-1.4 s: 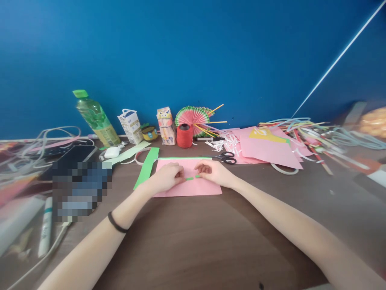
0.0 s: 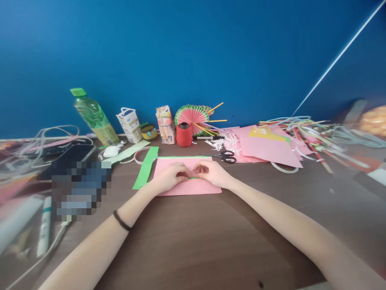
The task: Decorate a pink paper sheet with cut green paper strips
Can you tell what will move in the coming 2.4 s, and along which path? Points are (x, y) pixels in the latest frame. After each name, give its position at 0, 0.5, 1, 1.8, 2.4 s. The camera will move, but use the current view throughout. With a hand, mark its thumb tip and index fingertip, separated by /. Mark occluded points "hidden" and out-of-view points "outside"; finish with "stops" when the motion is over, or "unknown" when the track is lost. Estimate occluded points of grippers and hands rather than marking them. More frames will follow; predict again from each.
long thin green paper strip: (190, 178) (190, 178) (190, 178) (192, 183) (155, 183)
right hand: (197, 175)/(193, 173) (197, 175)/(193, 173) (197, 174)/(195, 172) (203, 182)/(205, 178) (202, 183)/(206, 179)

